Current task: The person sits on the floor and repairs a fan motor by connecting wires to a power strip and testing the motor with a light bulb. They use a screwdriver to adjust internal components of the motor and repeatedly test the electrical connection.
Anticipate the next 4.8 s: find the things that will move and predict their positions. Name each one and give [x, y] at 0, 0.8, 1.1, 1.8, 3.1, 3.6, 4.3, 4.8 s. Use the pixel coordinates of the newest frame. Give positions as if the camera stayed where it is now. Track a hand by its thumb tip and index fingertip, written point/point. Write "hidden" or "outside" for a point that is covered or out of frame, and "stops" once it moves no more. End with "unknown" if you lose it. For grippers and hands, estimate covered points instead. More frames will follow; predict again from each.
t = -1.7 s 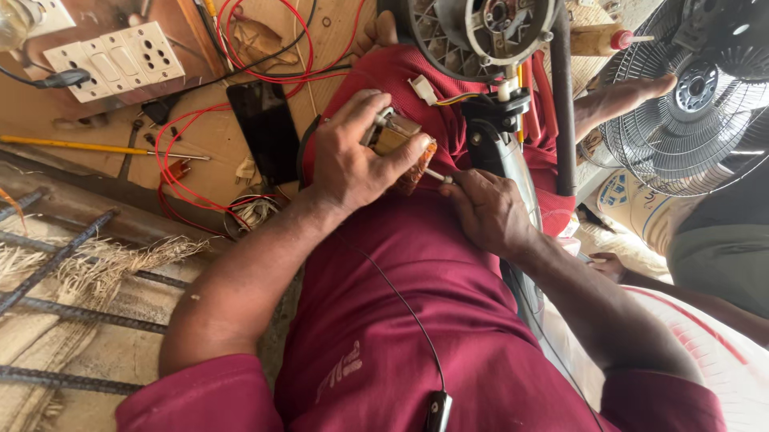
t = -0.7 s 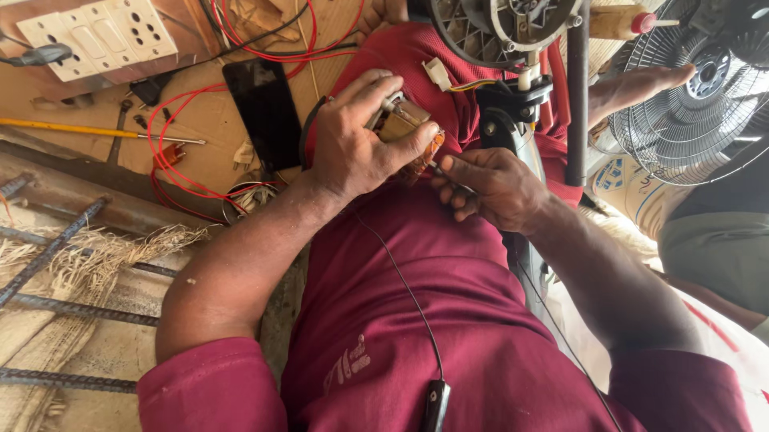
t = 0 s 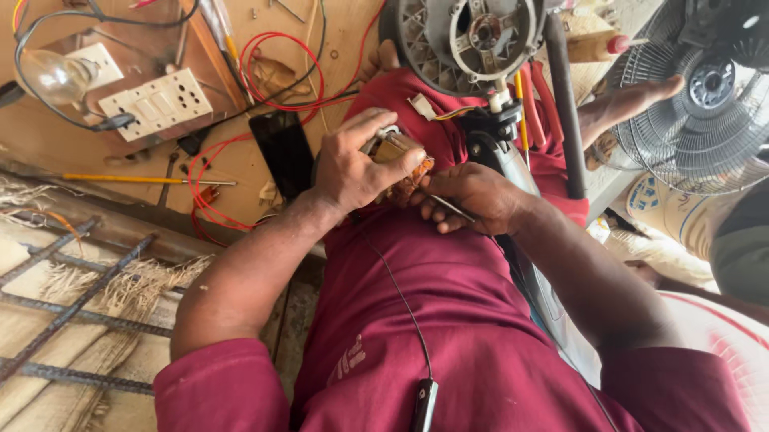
right hand: [430, 181]/[421, 203] [419, 184]/[420, 196] [423, 186]/[427, 192] [429, 176]/[421, 196] [428, 191]/[439, 185] [425, 191]/[434, 188] [426, 193]/[439, 191] [432, 202]/[437, 189]

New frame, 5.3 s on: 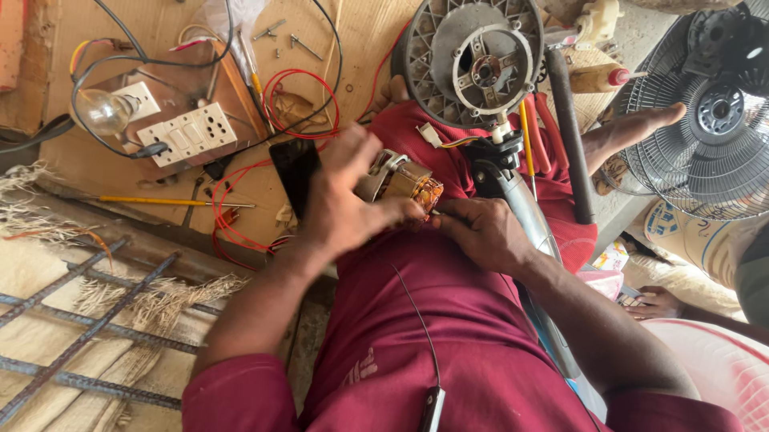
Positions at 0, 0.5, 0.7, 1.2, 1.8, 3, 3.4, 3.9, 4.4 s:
left hand: [420, 210]/[375, 139] [431, 207]/[386, 150] [426, 198]/[374, 146] [418, 220]/[387, 155] [406, 219]/[379, 148] [408, 225]/[398, 149] [400, 225]/[403, 155] [406, 224]/[404, 158] [408, 220]/[395, 140]
right hand: [436, 224]/[438, 215] [427, 222]/[431, 220] [436, 213]/[429, 227] [430, 205]/[424, 219] [422, 182]/[419, 199] [424, 183]/[421, 200] [423, 181]/[423, 192] [424, 191]/[427, 214] [426, 176]/[420, 189]

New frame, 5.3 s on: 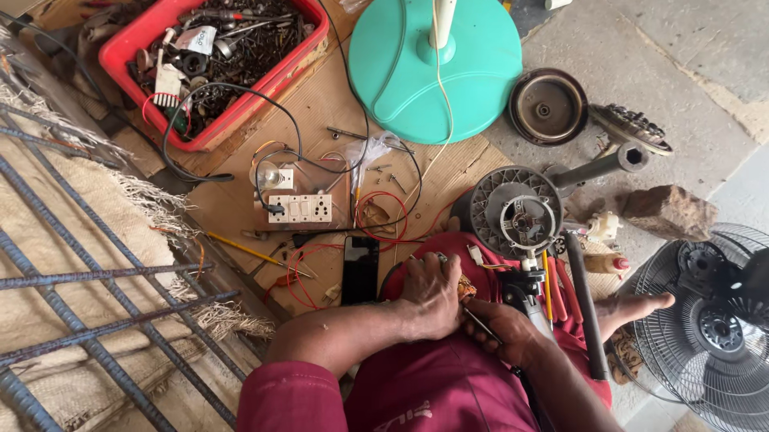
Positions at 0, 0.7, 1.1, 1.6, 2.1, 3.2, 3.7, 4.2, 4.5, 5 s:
left hand: [454, 312]/[446, 256] [453, 314]/[447, 256] [459, 316]/[449, 254] [460, 313]/[450, 256] [457, 304]/[450, 253] [453, 308]/[450, 254] [453, 308]/[452, 260] [459, 286]/[456, 242] [457, 292]/[451, 255] [458, 288]/[453, 247]
right hand: [469, 301]/[468, 322] [471, 304]/[467, 322] [471, 305]/[470, 325] [478, 307]/[473, 325] [468, 303]/[466, 329] [471, 311]/[467, 338] [468, 309]/[462, 336] [552, 374]/[544, 357] [584, 401]/[580, 389] [535, 358]/[534, 345]

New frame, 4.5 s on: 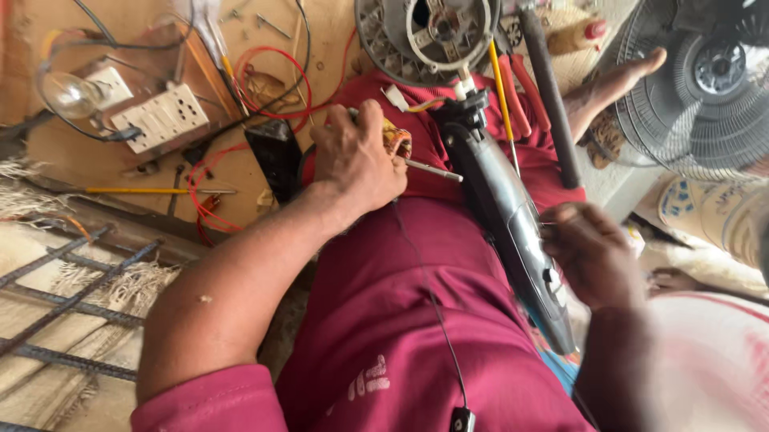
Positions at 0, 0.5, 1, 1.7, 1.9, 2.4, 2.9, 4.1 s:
fan motor with copper windings and shaft: [389, 142] [388, 137] [347, 186] [349, 204] [348, 205] [345, 208] [339, 205] [345, 182]
left hand: [397, 158]/[371, 113] [395, 156]/[369, 102] [352, 150]/[376, 160] [346, 169]/[368, 198] [350, 167]/[366, 201] [353, 167]/[368, 205] [350, 162]/[365, 195] [354, 154]/[332, 148]
right hand: [565, 233]/[559, 223] [505, 209]/[502, 193] [488, 199]/[479, 181] [418, 161]/[414, 139] [384, 168]/[385, 113] [364, 158]/[372, 91] [397, 155]/[392, 101] [406, 142]/[401, 116]

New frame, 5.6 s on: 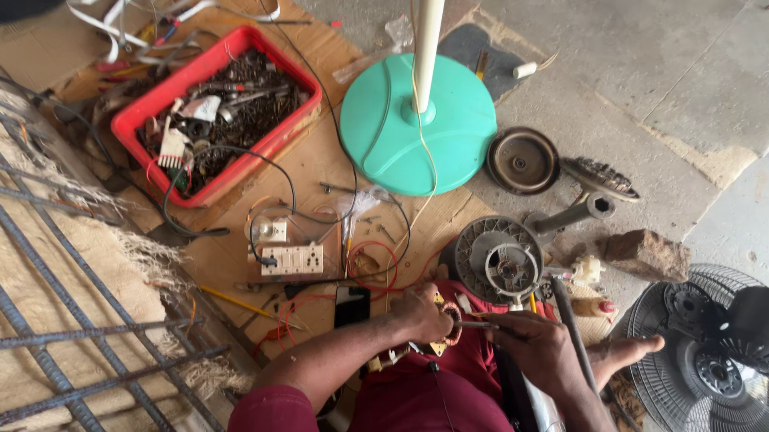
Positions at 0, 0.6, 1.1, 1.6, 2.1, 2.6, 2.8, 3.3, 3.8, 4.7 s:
fan motor with copper windings and shaft: [442, 324] [442, 311] [421, 313] [438, 316] [439, 318] [437, 321] [438, 327] [449, 320] [444, 323] [450, 320]
black power plug with cord: [267, 260] [267, 260] [267, 260] [275, 251] [289, 308] hidden hidden hidden hidden hidden
left hand: [446, 318]/[426, 284] [453, 314]/[432, 288] [384, 279]/[383, 277] [282, 253]/[277, 245] [306, 314]/[304, 302] [386, 239]/[372, 215] [457, 323]/[440, 286] [460, 334]/[443, 282] [454, 331]/[443, 291] [463, 344]/[444, 288]
right hand: [493, 333]/[491, 315] [490, 315]/[488, 309] [473, 331]/[470, 322] [485, 335]/[484, 327] [486, 335]/[484, 328] [482, 334]/[479, 325] [488, 335]/[486, 326] [501, 337]/[505, 321] [522, 353]/[527, 343] [672, 255]/[682, 253]

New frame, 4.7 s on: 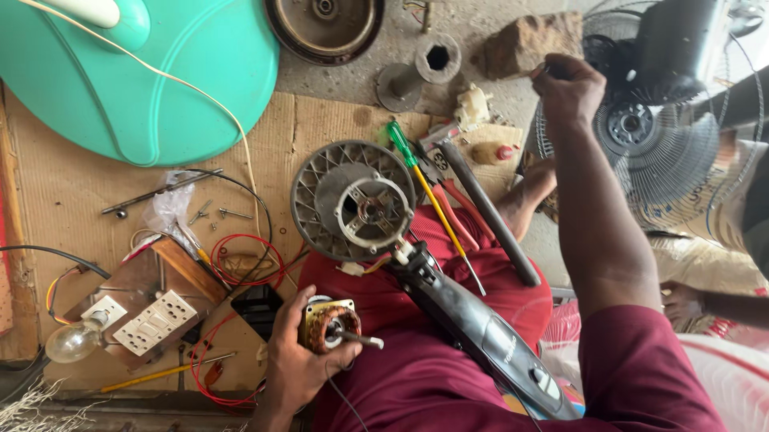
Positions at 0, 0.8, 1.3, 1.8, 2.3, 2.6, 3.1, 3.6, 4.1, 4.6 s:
fan motor with copper windings and shaft: [330, 325] [322, 336] [320, 331] [325, 333] [333, 320] [336, 319] [338, 328] [338, 338] [333, 302] [336, 300]
small worn metal bushing: [542, 68] [527, 62] stops
small shiny metal bushing: hidden hidden hidden hidden hidden hidden hidden hidden [388, 269] [412, 288]
left hand: [355, 346]/[307, 288] [347, 355]/[301, 296] [330, 336]/[292, 293] [339, 348]/[298, 296] [342, 336]/[304, 282] [344, 333]/[307, 284] [344, 348]/[310, 295] [349, 349]/[317, 305] [348, 312]/[308, 271] [350, 303]/[308, 273]
right hand: [534, 68]/[544, 56] [517, 184]/[529, 184] [478, 207]/[466, 222] [487, 186]/[480, 192] [432, 148]/[398, 151] [66, 179]/[6, 214] unknown

